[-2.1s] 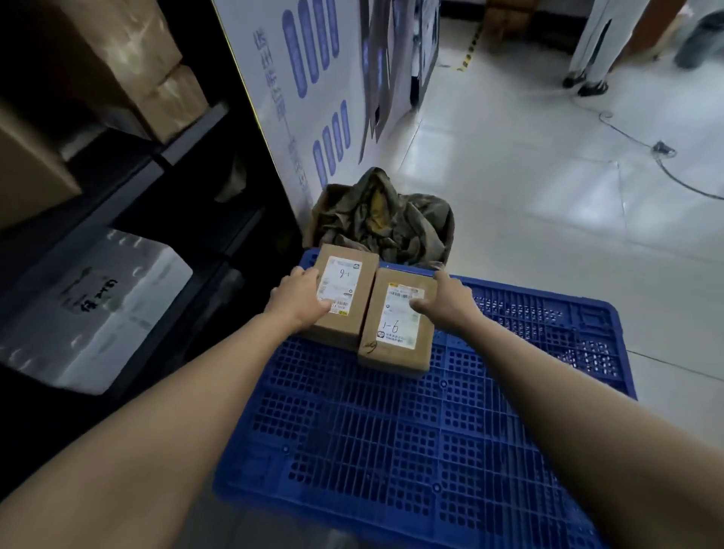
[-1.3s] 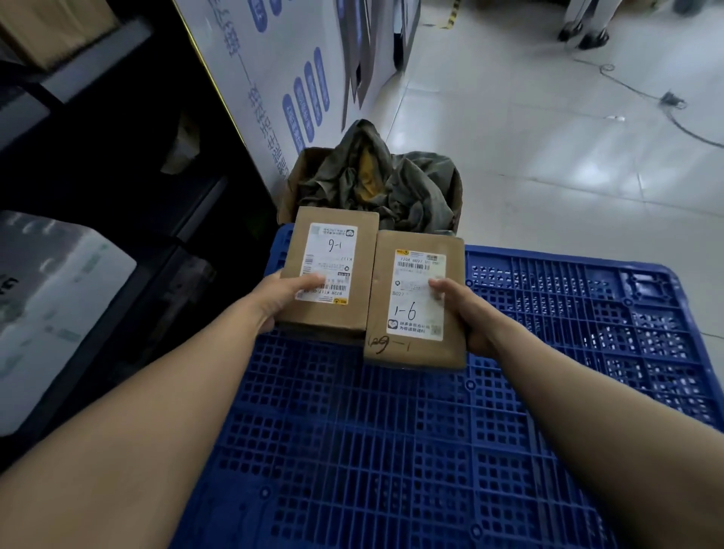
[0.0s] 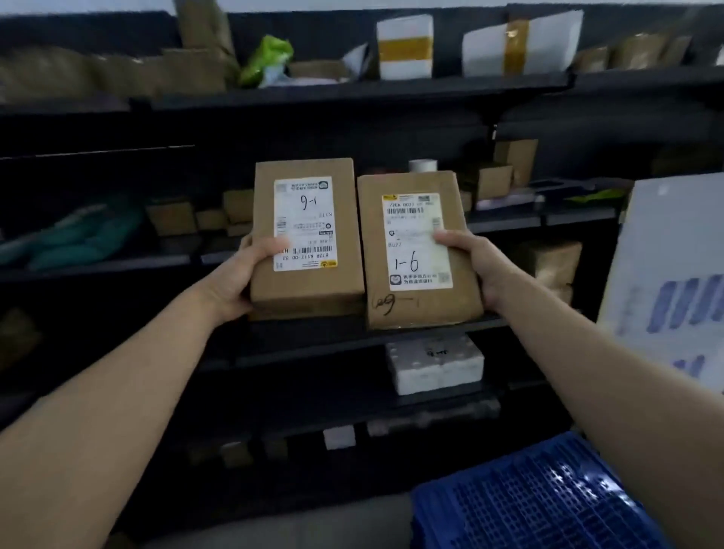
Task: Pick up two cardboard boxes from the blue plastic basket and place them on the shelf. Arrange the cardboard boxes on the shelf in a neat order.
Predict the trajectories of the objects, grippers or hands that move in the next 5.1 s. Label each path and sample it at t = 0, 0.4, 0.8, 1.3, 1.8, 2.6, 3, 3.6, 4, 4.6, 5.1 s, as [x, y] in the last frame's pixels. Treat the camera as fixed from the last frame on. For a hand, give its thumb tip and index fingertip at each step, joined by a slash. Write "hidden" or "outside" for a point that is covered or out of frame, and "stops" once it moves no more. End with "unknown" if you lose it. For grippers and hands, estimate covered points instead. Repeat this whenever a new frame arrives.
cardboard box with 1-6 label: [307, 238] outside hidden hidden hidden hidden hidden hidden hidden hidden hidden
cardboard box with 1-6 label and marker scribble: [419, 249] [33, 262] outside hidden hidden hidden hidden hidden hidden hidden hidden
left hand: [293, 243]/[288, 234] outside unknown
right hand: [430, 240]/[428, 236] [19, 246]/[55, 240] outside unknown

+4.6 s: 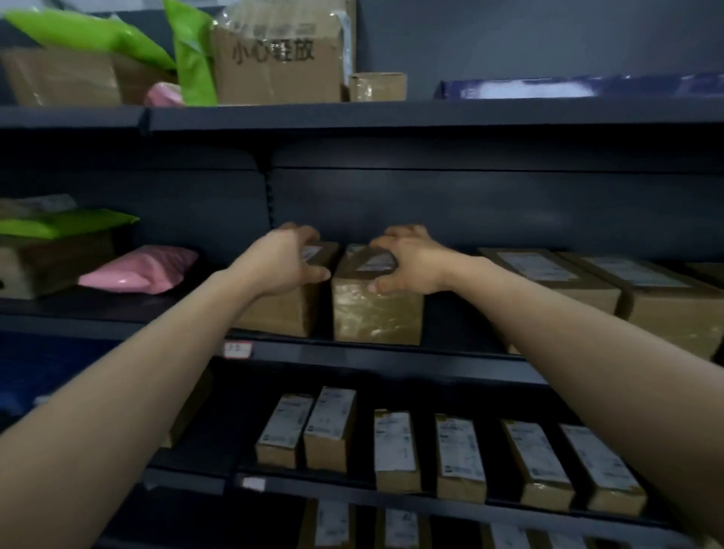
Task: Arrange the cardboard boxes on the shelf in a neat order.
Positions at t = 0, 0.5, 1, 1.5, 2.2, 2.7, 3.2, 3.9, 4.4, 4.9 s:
cardboard box with 1-6 label: [549, 289] [549, 289] [549, 289] [549, 289] [549, 289] [547, 299] [515, 285] [494, 276] [487, 278] [487, 278]
cardboard box with 1-6 label and marker scribble: [656, 300] [656, 300] [656, 300] [656, 300] [656, 300] [639, 307] [607, 285] [597, 279] [574, 282] [574, 282]
plain cardboard box with white label: [288, 294] [287, 284] [299, 269] [303, 264] [300, 267] [300, 267] [300, 267] [300, 267] hidden hidden
cardboard box wrapped in yellowish tape: [378, 297] [382, 292] [388, 275] [390, 273] [376, 271] [376, 271] [376, 271] [376, 271] [376, 271] hidden
left hand: [330, 271]/[315, 230] [295, 293]/[305, 261] [310, 276]/[315, 249] [314, 272]/[319, 244] [461, 269]/[464, 230] [578, 331]/[588, 272] [531, 299]/[547, 258] [508, 283]/[526, 251] outside outside
right hand: [368, 285]/[369, 236] [361, 309]/[362, 259] [369, 286]/[369, 244] [369, 281]/[371, 241] [493, 261]/[500, 228] [636, 328]/[628, 269] [599, 303]/[592, 257] [586, 296]/[582, 251] outside outside

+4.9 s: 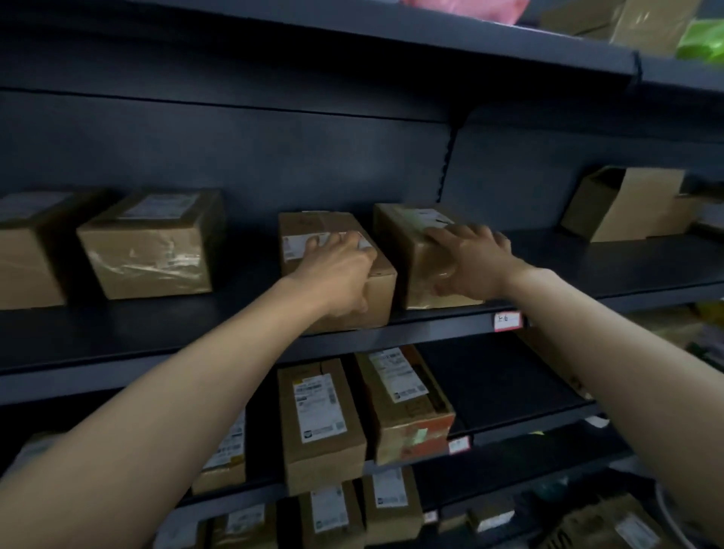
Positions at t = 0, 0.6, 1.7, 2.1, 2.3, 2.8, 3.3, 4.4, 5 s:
low cardboard box with crosswise label: [336, 268] [310, 248] [308, 264] stops
cardboard box with glossy tape: [428, 255] [407, 241] [409, 243] [409, 243] [409, 243] [409, 243] [409, 243] [409, 243] hidden
long cardboard box with white label: [321, 423] [321, 423] [321, 423] [321, 423] [320, 421] [316, 397] [315, 378] [316, 362] [316, 362]
cardboard box with orange-red end: [405, 401] [405, 401] [405, 401] [405, 401] [399, 397] [395, 383] [389, 364] [393, 356] [393, 356]
small labelled cardboard box: [223, 453] [223, 453] [223, 453] [223, 453] [223, 453] [223, 453] [223, 453] [223, 453] [221, 424]
small labelled cardboard box: [141, 460] [141, 460] [141, 460] [141, 460] [141, 460] [141, 460] [141, 460] [141, 460] [154, 436]
left hand: [364, 301]/[370, 253] [330, 276]/[341, 228] [377, 298]/[381, 260] [362, 427]/[364, 390] [334, 467]/[344, 423] [325, 425]/[340, 395] [321, 397]/[337, 367] [214, 444]/[223, 407] [142, 461]/[163, 429]
right hand: [429, 284]/[422, 224] [397, 262]/[387, 209] [426, 286]/[420, 256] [403, 415]/[395, 375] [404, 447]/[396, 403] [393, 422]/[381, 380] [385, 388]/[374, 351] [267, 443]/[259, 400] [223, 452]/[210, 417]

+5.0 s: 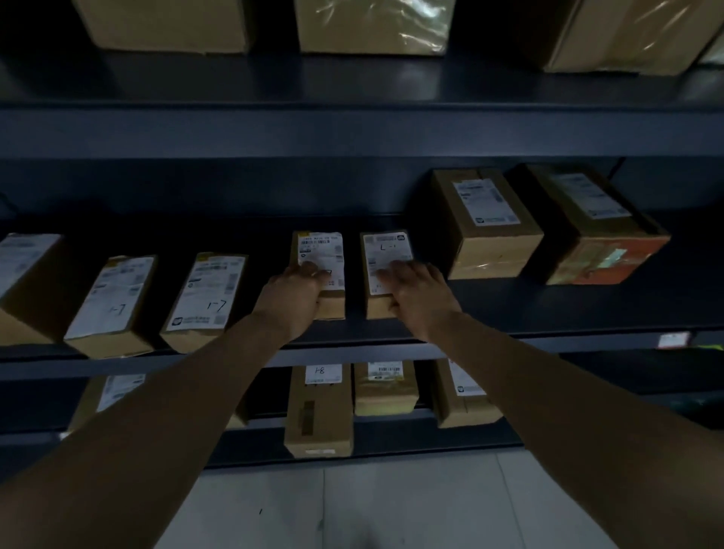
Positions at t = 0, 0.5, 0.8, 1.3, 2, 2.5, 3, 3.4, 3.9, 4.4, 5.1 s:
small labelled cardboard box: [388, 273] [383, 228] [382, 223] [390, 224] stops
small labelled cardboard box: [319, 274] [324, 231] [320, 225] [326, 227] stops
small labelled cardboard box: [206, 301] [206, 301] [206, 301] [206, 301] [220, 286] [244, 244] [235, 232] [247, 236] stops
small labelled cardboard box: [113, 306] [113, 306] [113, 306] [113, 306] [142, 288] [172, 245] [164, 236] [174, 236] stops
taller small cardboard box marked 1-7: [28, 285] [28, 285] [28, 285] [28, 285] [28, 285] [28, 285] [28, 285] [28, 285] [36, 275] [71, 239] [75, 234]
small flat labelled cardboard box: hidden hidden hidden outside outside outside outside outside outside [13, 244] [16, 239]
left hand: [313, 296]/[327, 268] [320, 245]/[329, 224] [313, 244]/[323, 214] [185, 285]/[201, 257] [116, 314]/[140, 285] [145, 262]/[167, 239] [122, 260]/[140, 227] outside outside outside outside
right hand: [394, 302]/[377, 264] [386, 254]/[371, 219] [381, 255]/[370, 211] [229, 321]/[231, 283] [204, 320]/[195, 278] [233, 277]/[216, 235] [186, 277]/[182, 234] [2, 323]/[3, 272] [31, 311]/outside [70, 267]/[34, 220] [8, 335]/outside

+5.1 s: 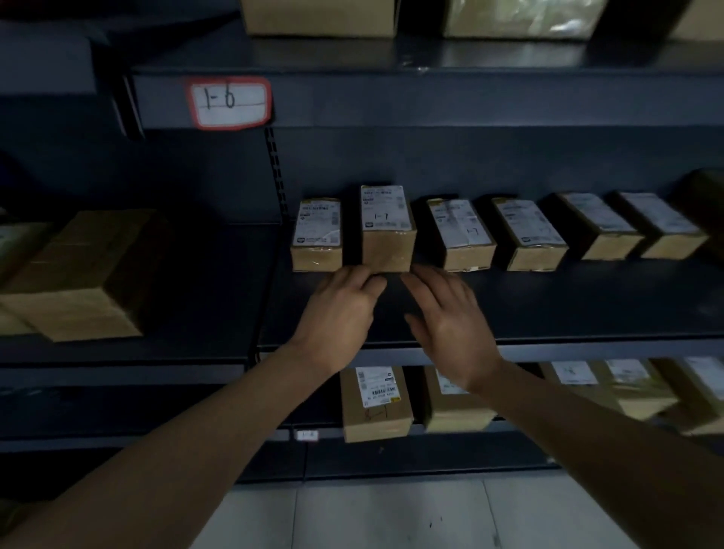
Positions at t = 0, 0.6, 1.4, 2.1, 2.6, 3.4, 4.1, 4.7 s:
medium labelled cardboard box: [376, 402] [376, 402] [375, 396] [353, 363] [349, 355] stops
medium labelled cardboard box: [456, 402] [456, 402] [455, 393] [436, 358] [431, 350] stops
long cardboard box with sticker on its end: [574, 401] [574, 401] [574, 401] [574, 401] [574, 401] [574, 401] [545, 388] [533, 371]
labelled cardboard box with yellowish taped end: [625, 384] [625, 384] [625, 384] [625, 384] [625, 384] [625, 384] [609, 374] [589, 353]
left hand: [365, 303]/[381, 275] [365, 356]/[393, 324] [378, 424]/[386, 389] [358, 377]/[369, 350] [351, 373]/[364, 344] [547, 439]/[557, 400] [544, 411]/[544, 366] [525, 394]/[533, 352]
right hand: [415, 319]/[411, 278] [456, 393]/[447, 338] [444, 419]/[436, 383] [428, 376]/[418, 345] [423, 370]/[414, 338] [574, 422]/[579, 389] [601, 398]/[595, 354] [578, 372]/[574, 335]

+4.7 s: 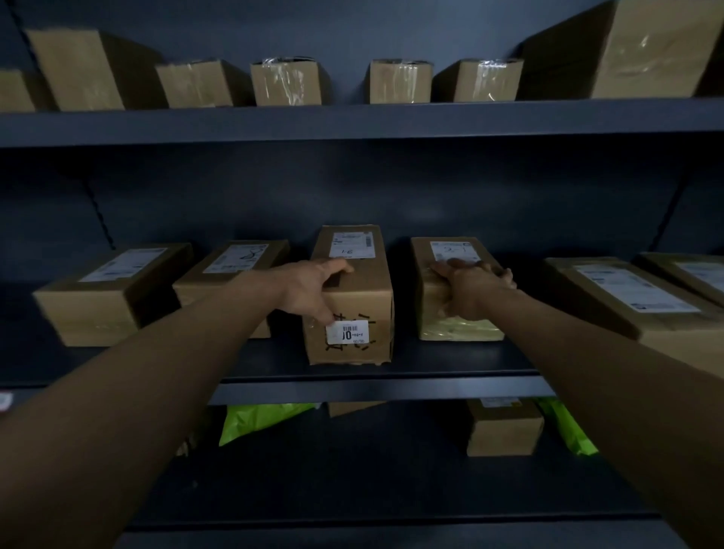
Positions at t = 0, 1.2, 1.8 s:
long cardboard box with sticker on its end: [351, 293] [394, 272] [394, 272]
brown labelled cardboard box: [633, 311] [618, 311] [586, 291]
brown labelled cardboard box: [692, 277] outside [712, 279]
left hand: [334, 325]/[355, 269] [649, 333]/[651, 285] [602, 308]/[611, 264]
right hand: [439, 310]/[430, 261] outside/[708, 280] [676, 310]/[662, 252]

